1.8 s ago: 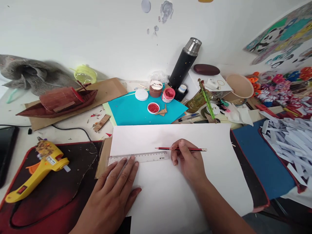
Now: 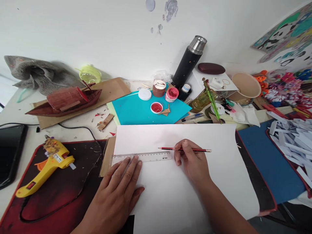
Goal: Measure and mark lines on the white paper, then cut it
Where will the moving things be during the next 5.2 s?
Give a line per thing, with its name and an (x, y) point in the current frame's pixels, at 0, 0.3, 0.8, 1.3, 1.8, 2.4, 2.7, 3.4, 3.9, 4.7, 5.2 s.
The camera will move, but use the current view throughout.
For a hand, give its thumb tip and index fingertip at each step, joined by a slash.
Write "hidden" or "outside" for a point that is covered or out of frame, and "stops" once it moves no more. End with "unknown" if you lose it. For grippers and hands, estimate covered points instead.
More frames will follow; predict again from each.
red pencil: (185, 149) (185, 149) (185, 149) (184, 149) (184, 150) (184, 149) (184, 149) (184, 149) (180, 149) (133, 145) (131, 146)
right hand: (183, 139)/(173, 150) (184, 139)/(174, 151) (184, 139)/(174, 151) (185, 140)/(174, 151) (184, 139)/(173, 151) (185, 140)/(174, 151) (184, 140)/(174, 151) (184, 139)/(174, 151) (178, 141)/(168, 151) (121, 138)/(125, 152) (119, 141)/(123, 153)

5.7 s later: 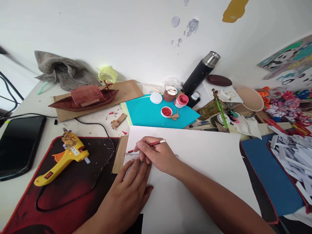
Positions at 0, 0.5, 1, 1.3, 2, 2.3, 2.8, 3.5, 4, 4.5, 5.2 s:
clear plastic ruler: (151, 158) (151, 158) (151, 158) (151, 158) (153, 158) (154, 158) (154, 158) (153, 158) (173, 159) (178, 160) (186, 159)
red pencil: (146, 146) (153, 147) (164, 148) (170, 148) (185, 150) (190, 151) (194, 151) (201, 146) (205, 146) (212, 143) (213, 143)
left hand: (153, 184)/(152, 162) (154, 184)/(152, 161) (153, 184)/(154, 161) (154, 184)/(155, 161) (154, 184)/(159, 161) (153, 183)/(159, 161) (153, 183)/(159, 161) (152, 185)/(156, 161) (177, 182)/(175, 163) (183, 185)/(180, 165) (184, 184)/(190, 163)
right hand: (136, 142)/(135, 153) (143, 141)/(144, 154) (156, 142)/(155, 154) (162, 142)/(159, 154) (178, 143)/(174, 155) (183, 143)/(179, 155) (187, 144)/(183, 155) (203, 137)/(192, 147) (207, 137)/(194, 146) (215, 134)/(201, 142) (217, 133)/(204, 142)

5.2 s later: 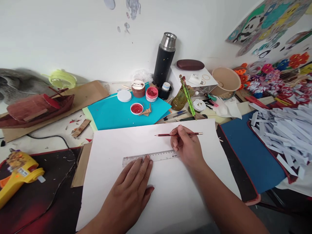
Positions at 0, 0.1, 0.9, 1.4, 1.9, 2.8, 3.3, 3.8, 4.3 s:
red pencil: (179, 135) (179, 134) (179, 134) (179, 135) (179, 135) (178, 135) (177, 134) (172, 142) (162, 150)
right hand: (179, 124)/(171, 135) (179, 124)/(171, 135) (179, 124)/(171, 135) (178, 124)/(171, 135) (178, 124)/(170, 135) (177, 125)/(169, 136) (176, 124)/(169, 136) (167, 133)/(162, 145) (154, 142)/(152, 155)

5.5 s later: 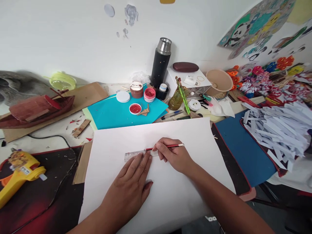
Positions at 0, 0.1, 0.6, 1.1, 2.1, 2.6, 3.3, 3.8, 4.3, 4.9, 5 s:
red pencil: (164, 147) (166, 147) (171, 146) (176, 146) (176, 147) (175, 147) (165, 148) (159, 150) (171, 139) (180, 133) (179, 134)
left hand: (153, 179)/(154, 157) (153, 179)/(154, 156) (153, 180)/(155, 156) (152, 179)/(155, 156) (152, 179)/(156, 156) (149, 178)/(155, 157) (150, 179)/(154, 157) (149, 179)/(154, 157) (150, 179)/(154, 158) (149, 180)/(153, 164) (150, 181)/(153, 165)
right hand: (156, 142)/(154, 153) (157, 142)/(156, 153) (163, 140)/(160, 151) (168, 140)/(166, 151) (169, 140)/(166, 151) (167, 142)/(165, 152) (157, 143)/(154, 153) (150, 145)/(150, 156) (167, 131)/(161, 142) (180, 125)/(172, 134) (180, 125)/(172, 133)

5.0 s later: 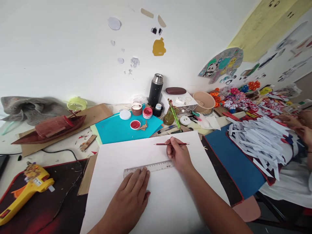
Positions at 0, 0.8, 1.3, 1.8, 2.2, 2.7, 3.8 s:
clear plastic ruler: (149, 168) (144, 180) (137, 176) (142, 180) (145, 174) (151, 165) (149, 163)
left hand: (148, 189)/(151, 173) (135, 195)/(145, 184) (121, 197)/(139, 182) (122, 190)/(140, 179) (129, 180)/(142, 171) (146, 169)/(149, 159) (148, 165)/(150, 148)

